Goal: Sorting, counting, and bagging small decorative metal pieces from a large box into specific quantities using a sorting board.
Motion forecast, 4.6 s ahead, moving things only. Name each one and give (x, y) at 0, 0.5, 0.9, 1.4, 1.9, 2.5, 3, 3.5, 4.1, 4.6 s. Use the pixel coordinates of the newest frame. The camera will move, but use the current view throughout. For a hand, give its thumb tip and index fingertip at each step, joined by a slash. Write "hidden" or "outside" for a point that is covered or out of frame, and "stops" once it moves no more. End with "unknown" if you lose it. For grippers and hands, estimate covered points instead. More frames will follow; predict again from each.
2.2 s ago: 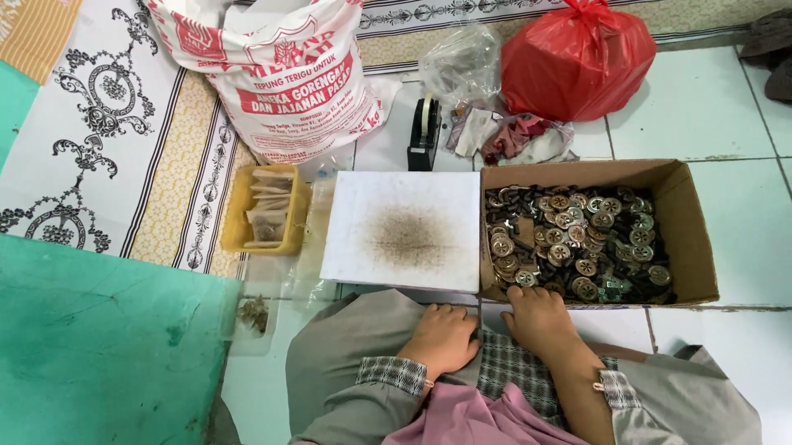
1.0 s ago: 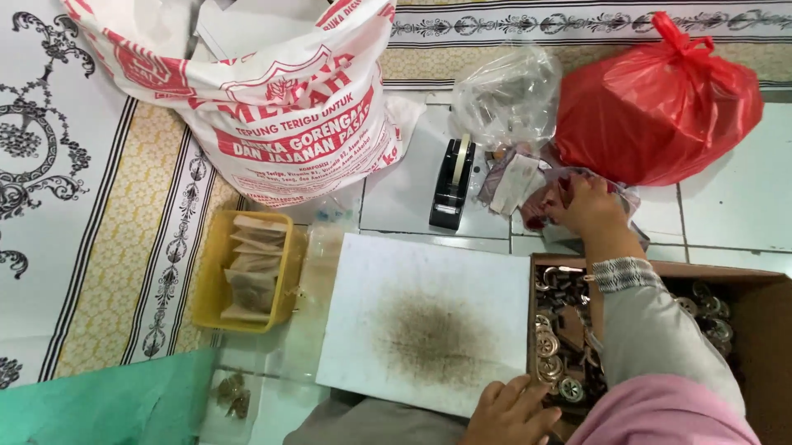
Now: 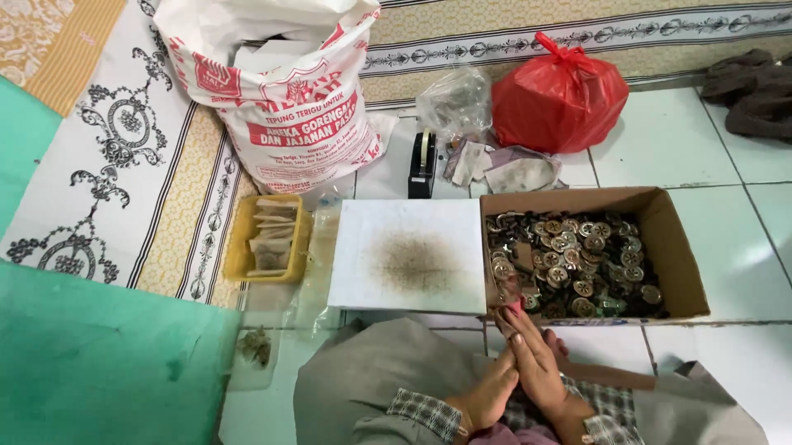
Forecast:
dark red cloth rag: (510, 297) (500, 330) (495, 341) (484, 332) (492, 340) (523, 174) (524, 182) stops
left hand: (519, 365)/(528, 327) (486, 339)/(492, 332) (501, 361)/(513, 372) (493, 357)/(489, 341) (492, 345)/(489, 341) (503, 245)/(499, 227) (521, 317)/(522, 306) (523, 327)/(528, 306) (516, 299)/(520, 281) (444, 266)/(445, 258)
right hand: (515, 339)/(505, 315) (507, 364)/(501, 344) (514, 353)/(512, 359) (502, 358)/(491, 341) (502, 355)/(495, 334) (541, 186)/(563, 157) (607, 274)/(606, 261) (574, 286)/(585, 279) (554, 284)/(548, 277) (458, 262)/(457, 251)

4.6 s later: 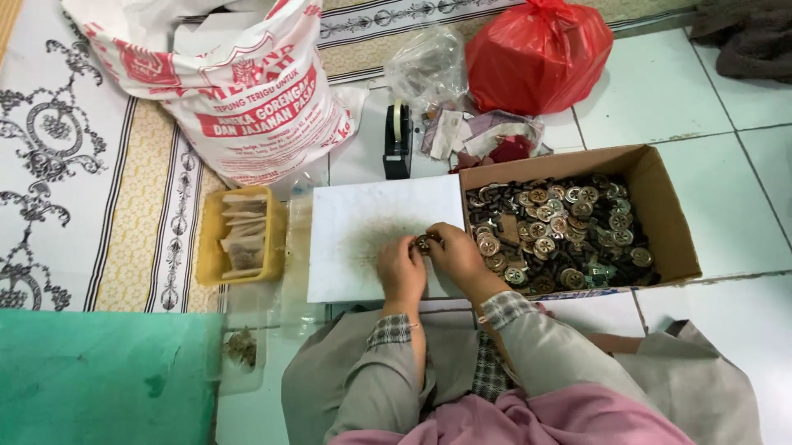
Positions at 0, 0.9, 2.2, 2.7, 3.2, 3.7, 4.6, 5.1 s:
left hand: (415, 250)/(415, 241) (519, 271)/(520, 263) (410, 293)/(408, 271) (413, 293)/(411, 269) (478, 286)/(474, 271) (496, 296)/(481, 288) (450, 280)/(448, 271) (401, 289)/(404, 276)
right hand: (431, 243)/(428, 232) (542, 247)/(544, 241) (425, 270)/(428, 259) (421, 267)/(423, 256) (510, 252)/(508, 244) (489, 268)/(498, 260) (495, 258)/(497, 252) (421, 273)/(421, 264)

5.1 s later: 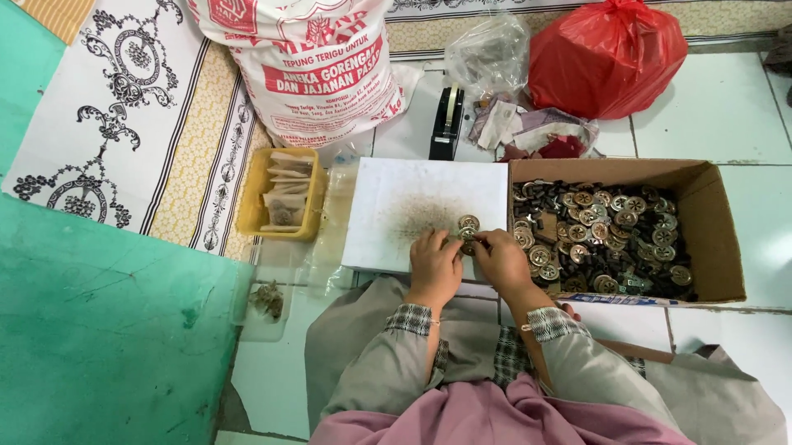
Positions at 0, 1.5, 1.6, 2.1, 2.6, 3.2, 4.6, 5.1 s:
round metal ornament: hidden hidden hidden hidden (502, 221) (453, 221) stops
left hand: (457, 255)/(461, 244) (510, 262)/(516, 256) (532, 258)/(537, 253) (533, 248)/(533, 251) (498, 220)/(502, 216) (452, 230)/(448, 216) (563, 265)/(554, 263) (510, 269)/(513, 258)
right hand: (475, 245)/(476, 238) (535, 261)/(549, 249) (538, 260)/(550, 247) (549, 248)/(545, 239) (503, 234)/(505, 225) (464, 222)/(465, 219) (581, 255)/(583, 251) (534, 255)/(532, 246)

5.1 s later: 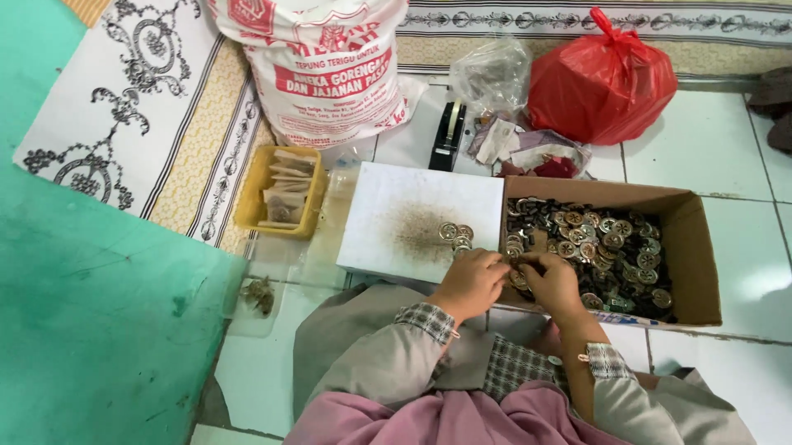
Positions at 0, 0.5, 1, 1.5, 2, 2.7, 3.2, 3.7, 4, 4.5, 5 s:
round metal ornament: (512, 261) (445, 241) (449, 243) (456, 242) stops
round metal ornament: hidden hidden hidden hidden hidden (527, 251) (501, 272) (453, 250) (460, 251) stops
left hand: (502, 279)/(505, 269) (432, 261)/(440, 248) (434, 263)/(442, 248) (555, 285)/(555, 278) (562, 297)/(546, 286) (522, 259)/(526, 233) (494, 271)/(496, 260) (441, 251)/(444, 242) (449, 261)/(451, 250) (517, 265)/(523, 261) (551, 275)/(557, 267)
right hand: (525, 268)/(523, 259) (451, 244)/(448, 235) (461, 244)/(463, 234) (571, 255)/(581, 249) (565, 264)/(577, 252) (537, 266)/(538, 247) (500, 281)/(505, 281) (462, 256)/(468, 254) (461, 256)/(473, 242) (587, 261)/(588, 253) (577, 267)/(584, 270)

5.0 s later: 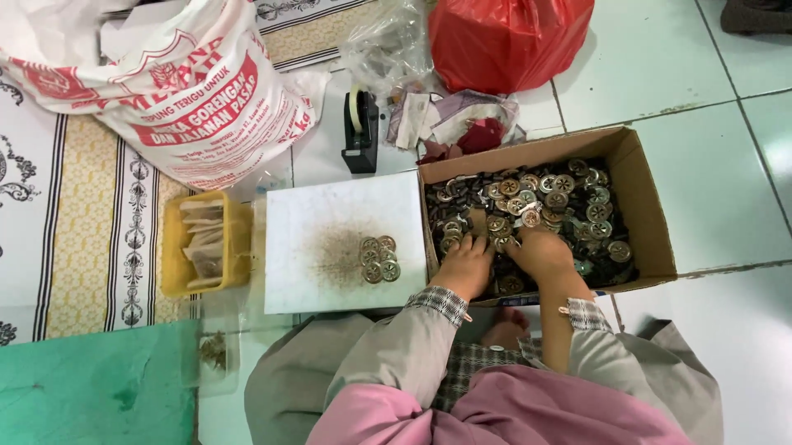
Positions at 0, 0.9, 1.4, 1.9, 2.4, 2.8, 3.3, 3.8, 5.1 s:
round metal ornament: hidden (487, 242) (405, 252) (413, 251) stops
round metal ornament: hidden hidden hidden hidden hidden hidden (413, 266) (401, 276) (417, 270)
left hand: (482, 263)/(490, 249) (476, 253)/(480, 234) (373, 279)/(376, 260) (397, 278)/(398, 261) (487, 288)/(479, 279) (478, 289)/(478, 280) (383, 295)/(391, 279) (382, 299)/(387, 283) (492, 256)/(504, 243)
right hand: (510, 244)/(522, 242) (497, 247)/(496, 237) (411, 251)/(413, 244) (430, 249)/(435, 237) (503, 255)/(509, 241) (508, 253)/(509, 244) (418, 270)/(419, 257) (411, 270)/(412, 257) (518, 240)/(523, 232)

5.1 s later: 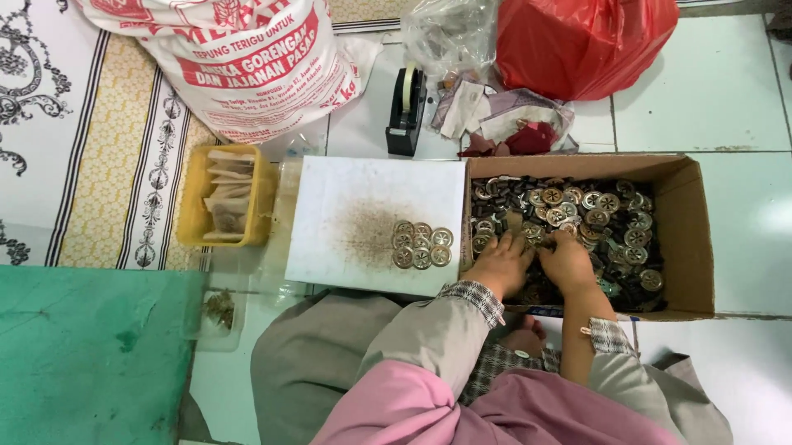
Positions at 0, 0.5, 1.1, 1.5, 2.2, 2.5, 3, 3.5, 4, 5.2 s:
round metal ornament: hidden (466, 259) (428, 268) (429, 267) (431, 267) (431, 267) (431, 267) (431, 267) (431, 267) hidden
round metal ornament: hidden hidden hidden hidden hidden (562, 242) (496, 275) (489, 298) hidden hidden
left hand: (518, 263)/(531, 252) (445, 292)/(457, 268) (408, 302)/(416, 275) (464, 301)/(469, 280) (533, 297)/(525, 277) (532, 279)/(536, 253) (491, 292)/(493, 276) (478, 301)/(476, 291) (479, 299)/(485, 290) (404, 284)/(410, 260)
right hand: (542, 251)/(548, 244) (472, 266)/(478, 255) (433, 268)/(438, 249) (525, 249)/(530, 238) (565, 245)/(585, 240) (566, 251)/(571, 245) (506, 279)/(507, 273) (498, 299)/(503, 290) (536, 266)/(539, 257) (435, 257)/(436, 247)

